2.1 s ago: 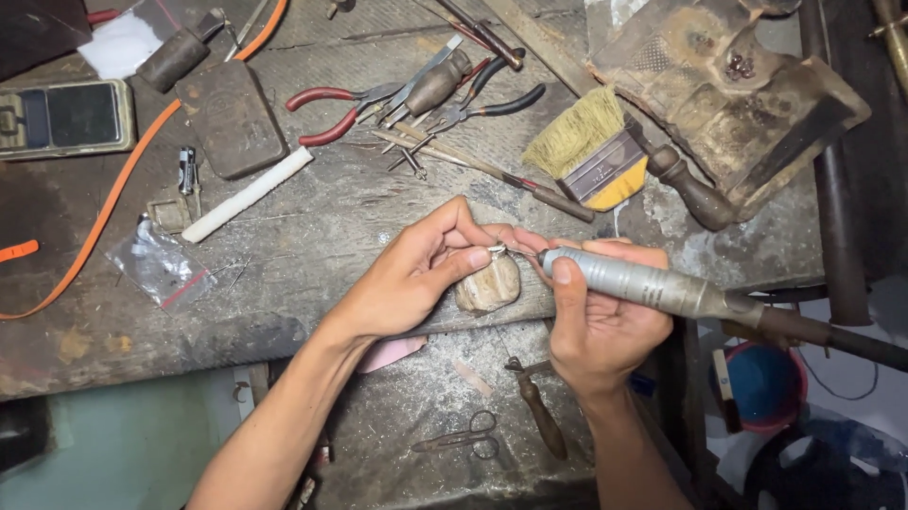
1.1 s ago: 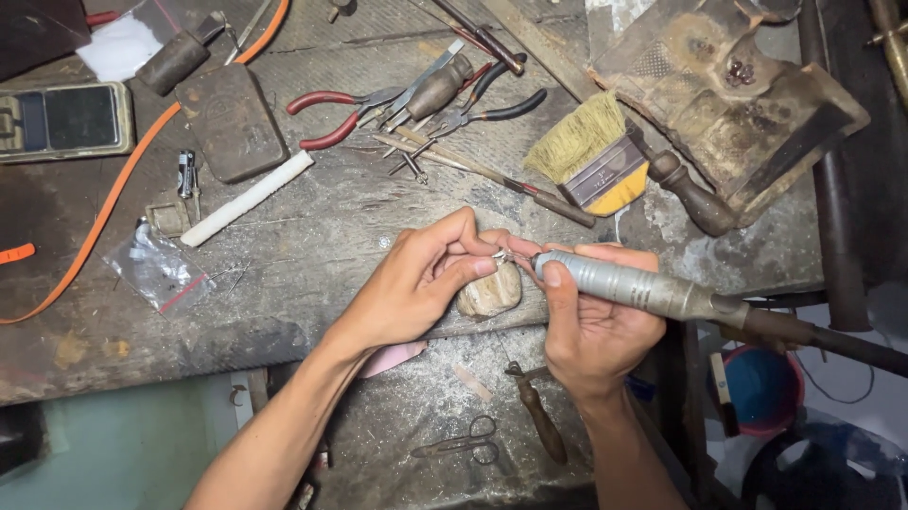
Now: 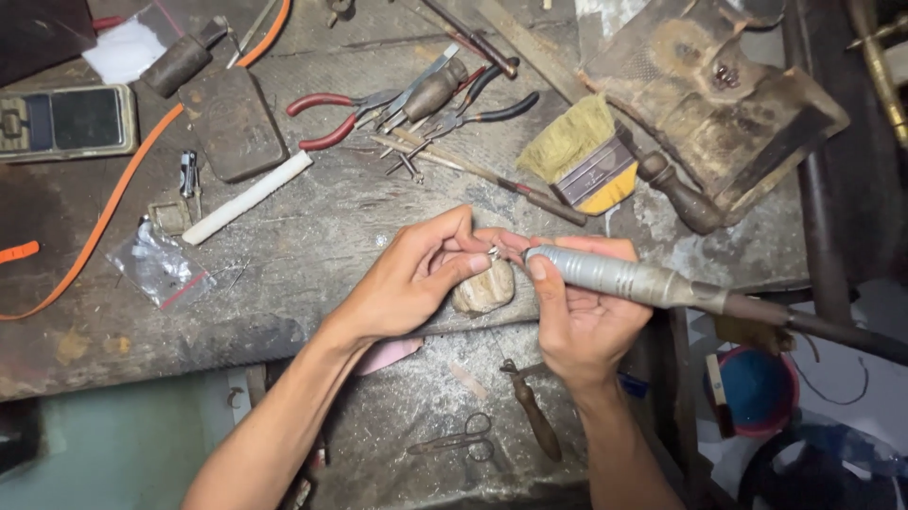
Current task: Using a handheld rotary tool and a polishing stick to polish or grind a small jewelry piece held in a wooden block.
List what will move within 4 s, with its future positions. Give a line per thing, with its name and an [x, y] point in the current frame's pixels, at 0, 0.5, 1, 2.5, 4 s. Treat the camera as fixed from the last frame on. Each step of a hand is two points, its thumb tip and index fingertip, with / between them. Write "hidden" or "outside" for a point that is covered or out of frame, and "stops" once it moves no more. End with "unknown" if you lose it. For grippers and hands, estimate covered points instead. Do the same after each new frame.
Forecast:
silver rotary tool handpiece: [624, 279] [646, 288] [628, 284] [645, 296] [626, 281]
right hand: [531, 261]/[555, 244] [563, 266]/[590, 250] [544, 266]/[572, 252] [560, 270]/[587, 254] [527, 262]/[555, 243]

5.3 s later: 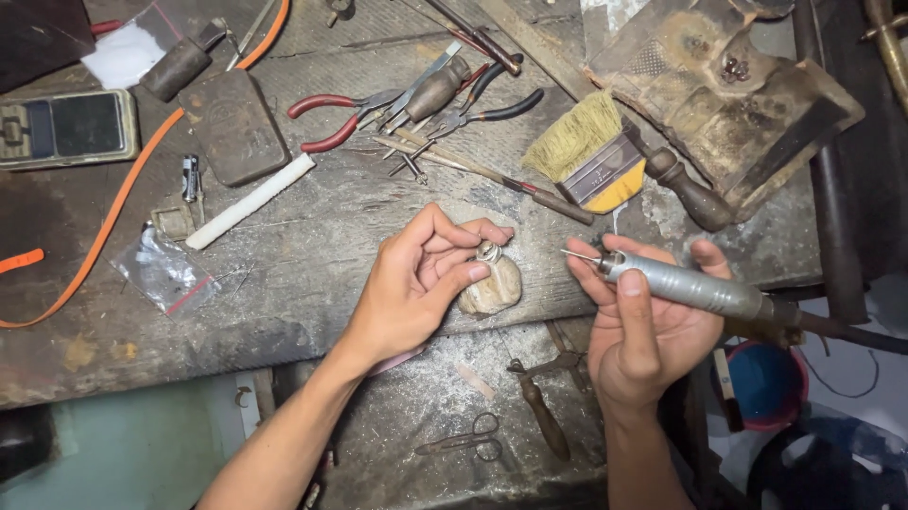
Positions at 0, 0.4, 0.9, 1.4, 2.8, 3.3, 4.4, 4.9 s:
silver rotary tool handpiece: [691, 288] [687, 286] [680, 288] [675, 290] [637, 305] [638, 294] [631, 277] [633, 276]
small silver ring: [488, 252] [458, 260] [424, 264] [424, 264] [424, 264] [490, 259] stops
white polishing stick: [251, 201] [251, 201] [251, 201] [251, 201] [329, 199] [254, 202] stops
left hand: [485, 269]/[467, 257] [458, 270]/[452, 248] [496, 405]/[471, 421] [380, 302]/[383, 286] [344, 244]/[338, 213] [487, 267]/[496, 230] [491, 270]/[490, 261] [486, 267]/[494, 260]
right hand: [625, 273]/[686, 239] [625, 271]/[685, 240] [619, 274]/[679, 244] [614, 276]/[672, 249] [574, 300]/[628, 268] [623, 285]/[633, 256] [607, 269]/[621, 247] [604, 268]/[620, 246]

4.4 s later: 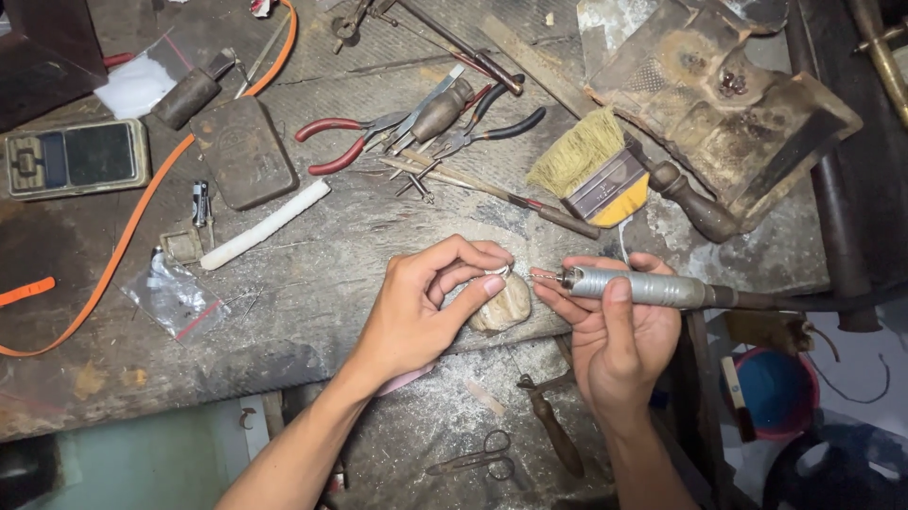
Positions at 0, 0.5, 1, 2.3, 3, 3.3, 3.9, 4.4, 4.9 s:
silver rotary tool handpiece: [638, 288] [640, 286] [640, 285] [642, 294] [645, 294] [645, 299] stops
left hand: [500, 285]/[498, 276] [495, 282]/[503, 275] [497, 280]/[509, 270] [497, 280]/[507, 265] [496, 283]/[487, 288] [500, 286]/[500, 287] [499, 280]/[480, 294] [500, 283]/[490, 292] [499, 281]/[479, 295]
right hand: [615, 281]/[627, 258] [611, 279]/[626, 257] [609, 281]/[619, 254] [597, 288]/[608, 266] [585, 274]/[611, 264] [587, 281]/[615, 271] [583, 281]/[615, 273] [576, 285]/[606, 272] [581, 286]/[613, 274]

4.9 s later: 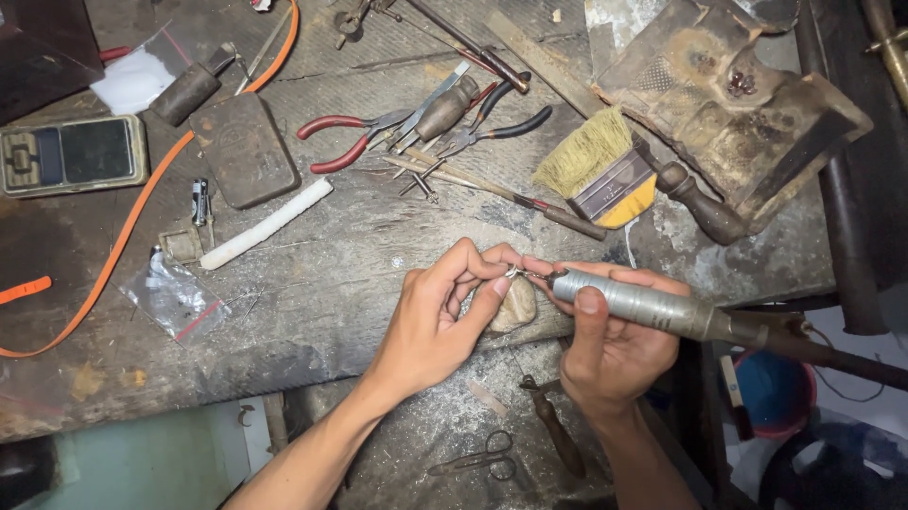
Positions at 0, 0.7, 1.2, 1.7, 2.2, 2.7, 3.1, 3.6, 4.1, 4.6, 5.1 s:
right hand: [587, 289]/[620, 276] [588, 287]/[622, 274] [586, 285]/[618, 275] [585, 286]/[620, 276] [571, 283]/[604, 272] [570, 284]/[600, 271] [567, 283]/[595, 274] [564, 285]/[595, 275] [561, 284]/[591, 272] stops

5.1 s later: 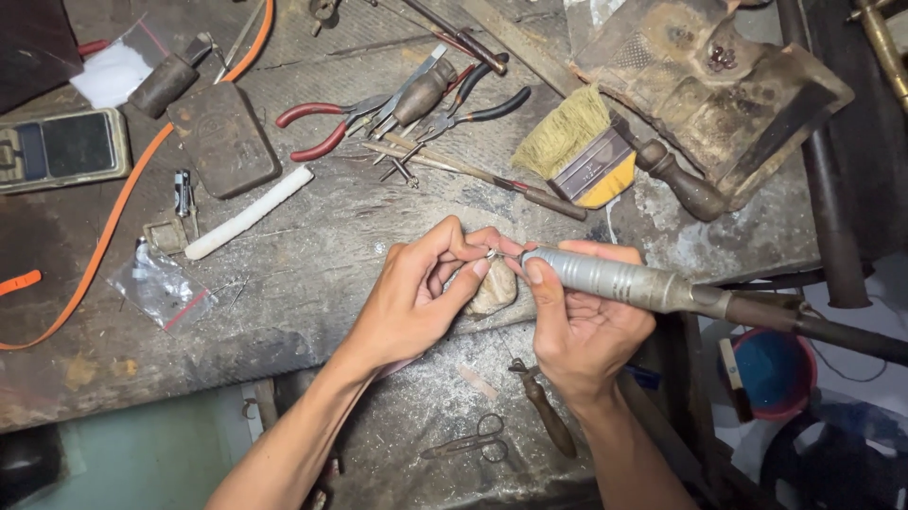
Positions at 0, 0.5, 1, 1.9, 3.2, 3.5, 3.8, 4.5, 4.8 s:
silver rotary tool handpiece: [624, 283] [660, 289] [631, 275] [626, 281] [609, 284] [611, 284] [612, 283] [602, 298] [611, 281]
left hand: [489, 264]/[460, 275] [480, 259]/[471, 266] [485, 266]/[479, 268] [481, 261]/[452, 276] [473, 264]/[456, 273] [475, 265]/[458, 273] [481, 266]/[467, 275] stops
right hand: [534, 260]/[561, 248] [584, 262]/[635, 246] [561, 267]/[632, 220] [555, 267]/[588, 247] [512, 261]/[535, 245] [514, 261]/[536, 243] [520, 261]/[539, 242] [509, 263]/[539, 250] [510, 260]/[533, 244]

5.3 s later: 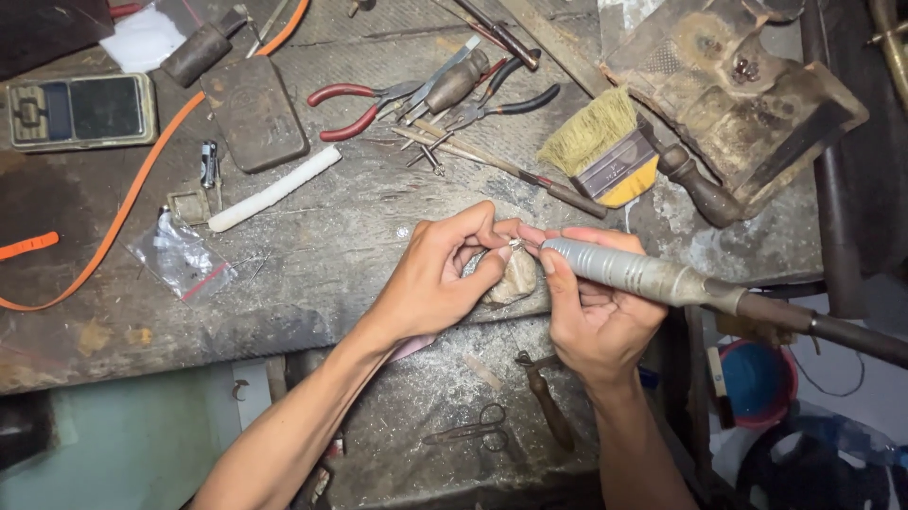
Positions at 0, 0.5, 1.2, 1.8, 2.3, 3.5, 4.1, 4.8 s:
left hand: [504, 260]/[496, 259] [509, 263]/[500, 263] [511, 260]/[499, 262] [512, 260]/[500, 262] [510, 257]/[496, 260] [503, 254]/[497, 233] [516, 265]/[499, 242] [507, 254]/[511, 245]
right hand: [547, 251]/[566, 237] [553, 247]/[567, 230] [564, 249]/[575, 234] [557, 251]/[574, 237] [545, 253]/[569, 239] [588, 268]/[590, 244] [597, 268]/[594, 241] [602, 264]/[600, 240]

